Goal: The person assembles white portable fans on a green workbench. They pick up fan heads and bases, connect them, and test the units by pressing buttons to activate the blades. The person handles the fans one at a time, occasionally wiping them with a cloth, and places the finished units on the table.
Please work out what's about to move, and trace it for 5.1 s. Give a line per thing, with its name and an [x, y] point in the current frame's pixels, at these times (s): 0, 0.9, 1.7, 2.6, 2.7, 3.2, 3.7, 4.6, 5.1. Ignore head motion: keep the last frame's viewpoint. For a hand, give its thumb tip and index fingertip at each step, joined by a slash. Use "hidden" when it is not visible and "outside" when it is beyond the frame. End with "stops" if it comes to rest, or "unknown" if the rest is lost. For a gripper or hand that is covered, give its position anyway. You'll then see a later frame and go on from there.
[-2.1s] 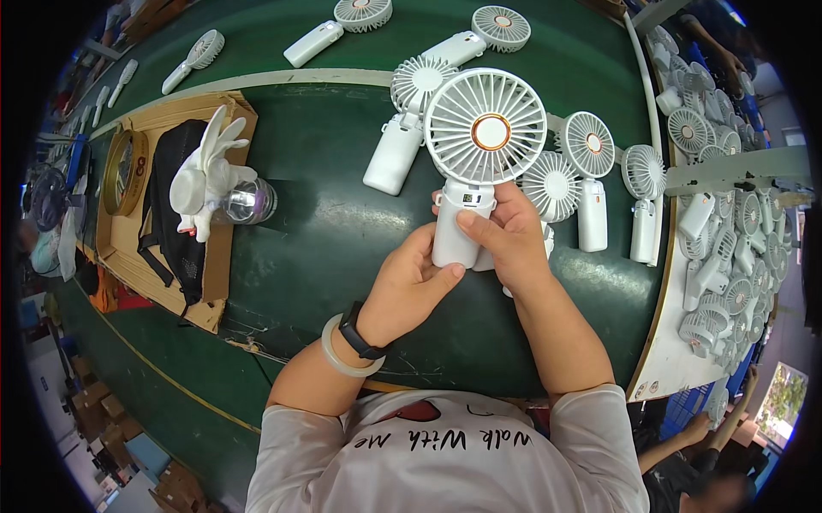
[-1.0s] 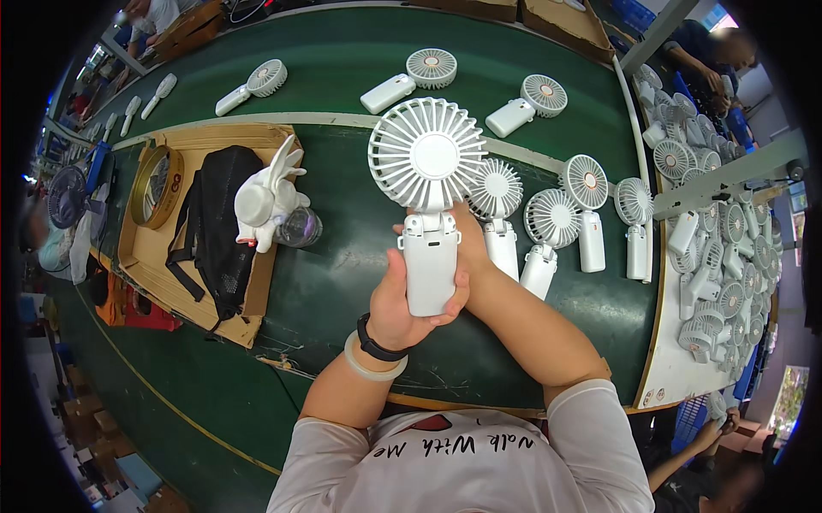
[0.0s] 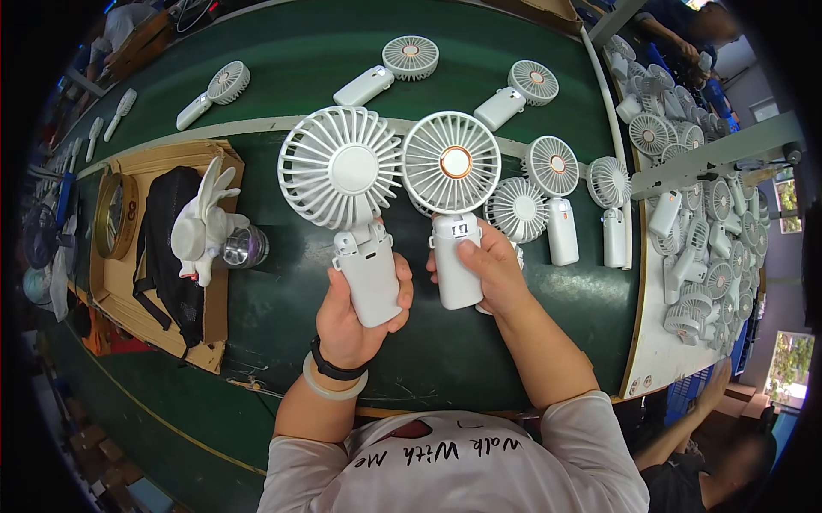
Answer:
white handheld fan: [355, 215] [353, 229] [347, 230] [349, 228] [356, 222] [363, 220] [367, 224] [350, 228] [346, 233]
white handheld fan: [455, 208] [448, 212] [392, 218] [388, 213] [395, 207] [405, 204] [408, 209] [388, 204] [386, 210]
white handheld fan: [447, 218] [447, 218] [447, 218] [425, 221] [430, 217] [446, 225] [444, 212] [437, 206] [440, 206]
left hand: [319, 263]/[382, 227] [400, 297]/[385, 252] [366, 295]/[391, 235] [378, 290]/[389, 227] [384, 287]/[396, 225] [392, 285]/[404, 218] [391, 299]/[408, 220] [394, 290]/[405, 220] [387, 294]/[396, 218]
right hand: [457, 245]/[440, 224] [441, 247]/[433, 213] [493, 215]/[488, 199] [465, 238]/[452, 209] [460, 239]/[455, 206] [456, 238]/[466, 197] [458, 240]/[449, 206] [463, 231]/[447, 206] [476, 226]/[442, 219]

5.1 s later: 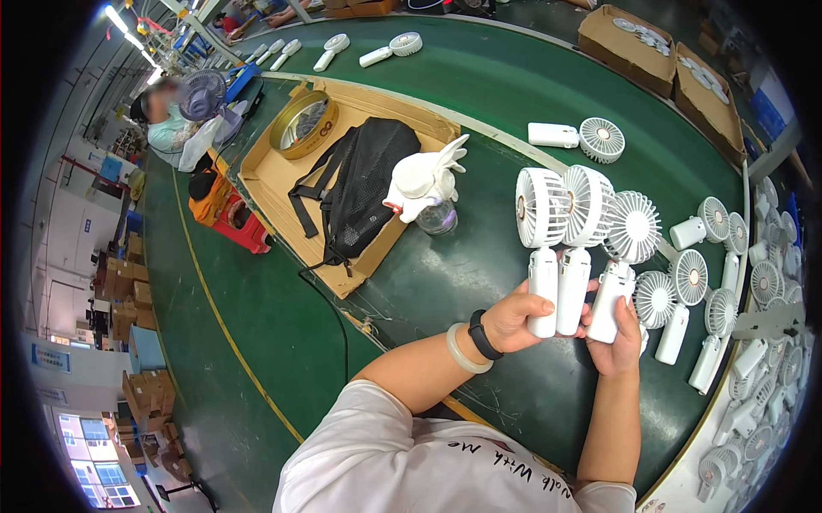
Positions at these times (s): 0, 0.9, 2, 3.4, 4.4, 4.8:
white handheld fan: [542, 249] [535, 248] [538, 259] [597, 261] [684, 486] [688, 487]
white handheld fan: [579, 248] [570, 253] [578, 258] [621, 280] [704, 468] [707, 470]
white handheld fan: [622, 263] [642, 263] [632, 273] [646, 301] [720, 450] [723, 451]
white handheld fan: [651, 313] [651, 313] [651, 313] [651, 313] [641, 317] [604, 292]
left hand: [553, 308]/[578, 258] [533, 305]/[563, 259] [555, 324]/[572, 269] [575, 331]/[582, 272] [603, 350]/[623, 323] [568, 340]/[574, 312]
right hand: [627, 294]/[603, 279] [656, 288]/[620, 272] [617, 294]/[621, 269] [659, 324]/[599, 284] [675, 495]/[709, 477] outside/[721, 502]

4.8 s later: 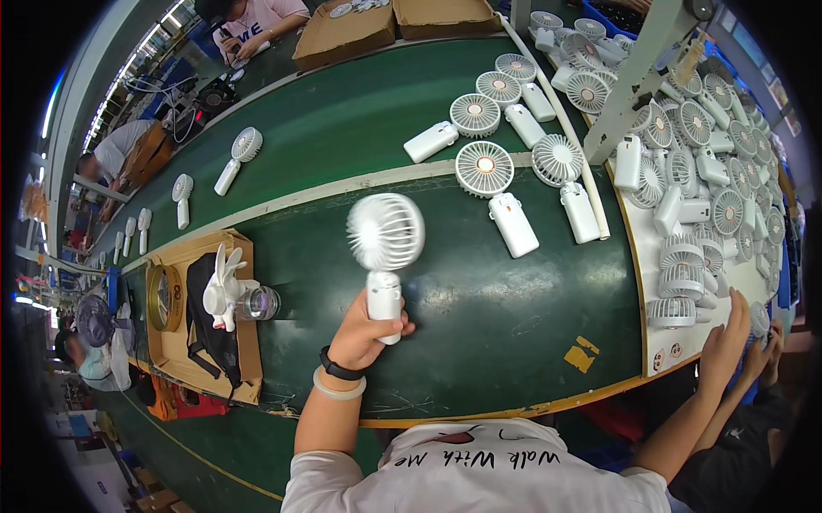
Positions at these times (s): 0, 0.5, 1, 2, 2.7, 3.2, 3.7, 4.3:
white handheld fan: [385, 265] [353, 259] [354, 266] [416, 271] [401, 266] [394, 256] stops
white handheld fan: [497, 196] [493, 194] [436, 199] [449, 186] [452, 181] [437, 194] [432, 200] [434, 201]
left hand: [400, 320]/[394, 294] [382, 320]/[366, 275] [334, 290]/[372, 287] [416, 292]/[415, 272] [396, 290]/[397, 266] [392, 280]/[386, 255] stops
right hand: [726, 330]/[735, 290] [501, 222]/[508, 185] [461, 225]/[464, 190] [469, 200]/[455, 194] [481, 193]/[453, 194] [467, 204]/[442, 200] [456, 221]/[438, 208] [459, 224]/[442, 211]

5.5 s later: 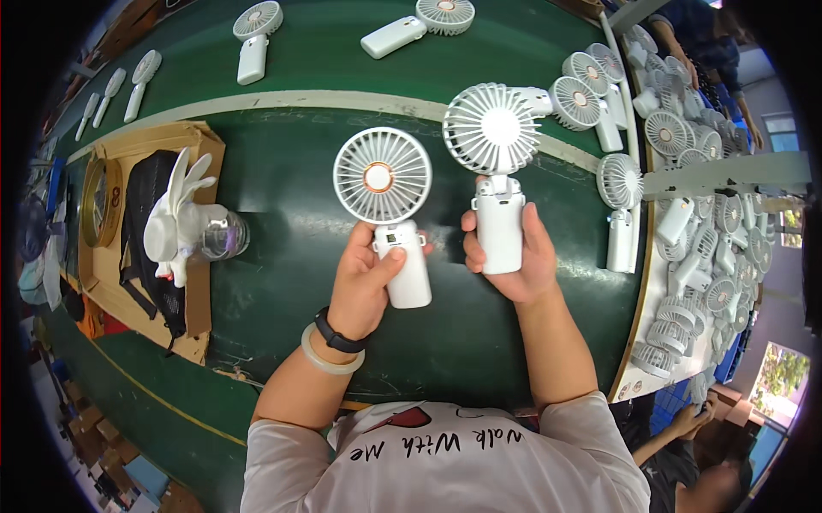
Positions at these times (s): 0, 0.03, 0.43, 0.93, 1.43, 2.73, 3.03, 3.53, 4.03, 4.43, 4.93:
white handheld fan: [392, 218] [392, 216] [382, 210] [379, 224] [386, 228] [398, 215] [373, 216] [365, 222] [363, 223] [370, 228] [403, 245]
white handheld fan: [497, 177] [496, 178] [494, 190] [493, 190] [433, 217] [437, 206] [414, 202] [403, 207] [404, 207] [412, 209] [447, 200]
white handheld fan: [620, 210] [620, 210] [620, 210] [620, 210] [620, 210] [575, 150] [542, 162] [540, 160] [521, 170] stops
left hand: [401, 247]/[403, 217] [399, 246]/[403, 218] [413, 271]/[404, 223] [416, 284]/[421, 246] [410, 295]/[422, 223] [430, 281]/[445, 222] [403, 282]/[421, 232] [390, 285]/[397, 219] [398, 287]/[398, 220] [408, 294]/[409, 228] [461, 314]/[447, 223]
right hand: [535, 202]/[482, 188] [536, 200]/[482, 188] [499, 219]/[481, 193] [486, 220]/[483, 194] [427, 275]/[440, 228] [597, 180]/[562, 157] [575, 189]/[523, 163] [559, 181]/[517, 173] [512, 201]/[507, 170] [511, 202]/[507, 177] [509, 207]/[508, 173]

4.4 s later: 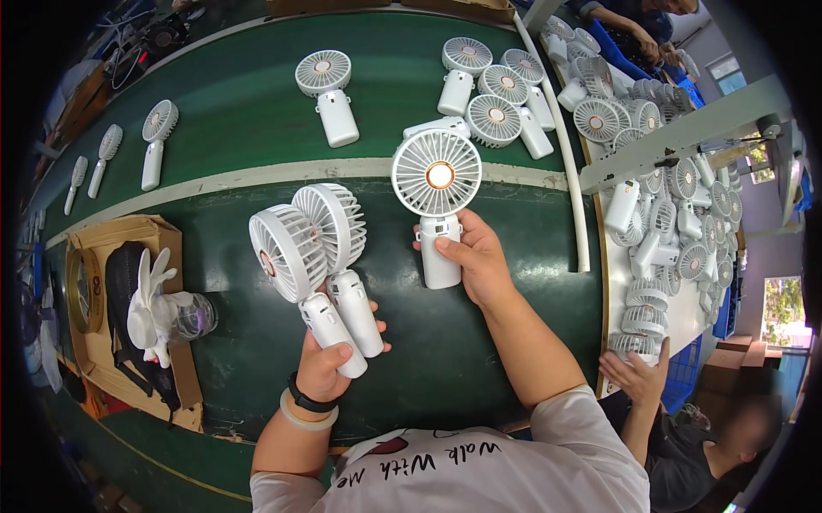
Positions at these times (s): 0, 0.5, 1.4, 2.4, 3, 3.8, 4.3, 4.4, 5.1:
white handheld fan: [310, 294] [341, 303] [582, 200] hidden hidden hidden hidden hidden hidden
white handheld fan: [343, 269] [373, 253] [614, 227] hidden hidden hidden hidden hidden hidden
white handheld fan: [438, 209] [439, 213] [645, 252] [696, 317] hidden hidden hidden hidden hidden
white handheld fan: [467, 126] [467, 126] [433, 116] [404, 273] [378, 232] [421, 180] [378, 187] [377, 190] [380, 215]
white handheld fan: [330, 96] [330, 96] [380, 89] [317, 261] [316, 271] [346, 258] [430, 195] [436, 191] [443, 177]
left hand: [351, 348]/[349, 285] [406, 356]/[381, 273] [407, 144]/[381, 119] [383, 329]/[370, 283] [381, 308]/[376, 261] [374, 245]/[416, 213] [350, 237]/[385, 204] [352, 239]/[385, 206] [390, 245]/[376, 207]
right hand: [437, 239]/[432, 214] [433, 246]/[430, 211] [649, 270]/[607, 218] [700, 307]/[690, 308] [688, 298]/[683, 295] [430, 253]/[414, 214] [453, 233]/[461, 189] [451, 225]/[454, 194] [467, 225]/[489, 178]

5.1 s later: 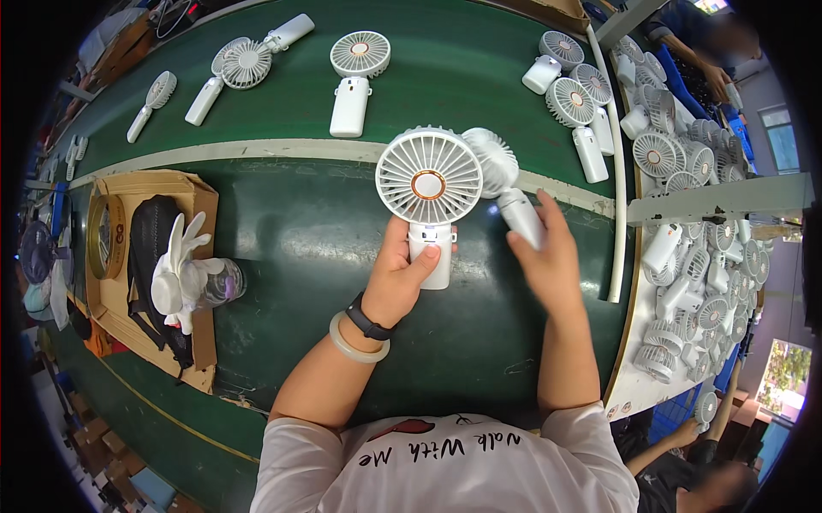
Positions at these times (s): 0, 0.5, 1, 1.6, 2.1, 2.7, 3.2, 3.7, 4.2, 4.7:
white handheld fan: [430, 210] [429, 213] [415, 210] [411, 210] [393, 211] [395, 218] [400, 220] [402, 222] [424, 221] [433, 221]
white handheld fan: [505, 190] [534, 237] [492, 183] [511, 182] [506, 194] [498, 193] [499, 193] [505, 193] [464, 204] [467, 206]
left hand: [439, 245]/[429, 203] [440, 246]/[433, 210] [428, 243]/[419, 200] [427, 242]/[419, 205] [448, 266]/[435, 231] [450, 276]/[435, 216] [450, 282]/[436, 217] [450, 284]/[437, 215] [458, 286]/[451, 216] [462, 285]/[448, 213]
right hand: [514, 235]/[544, 194] [547, 270]/[563, 237] [532, 203]/[485, 196] [543, 203]/[490, 198] [493, 222]/[485, 190] [483, 220]/[480, 191] [483, 220]/[481, 192] [483, 220]/[485, 192] [459, 268]/[462, 199] [481, 257]/[459, 203]

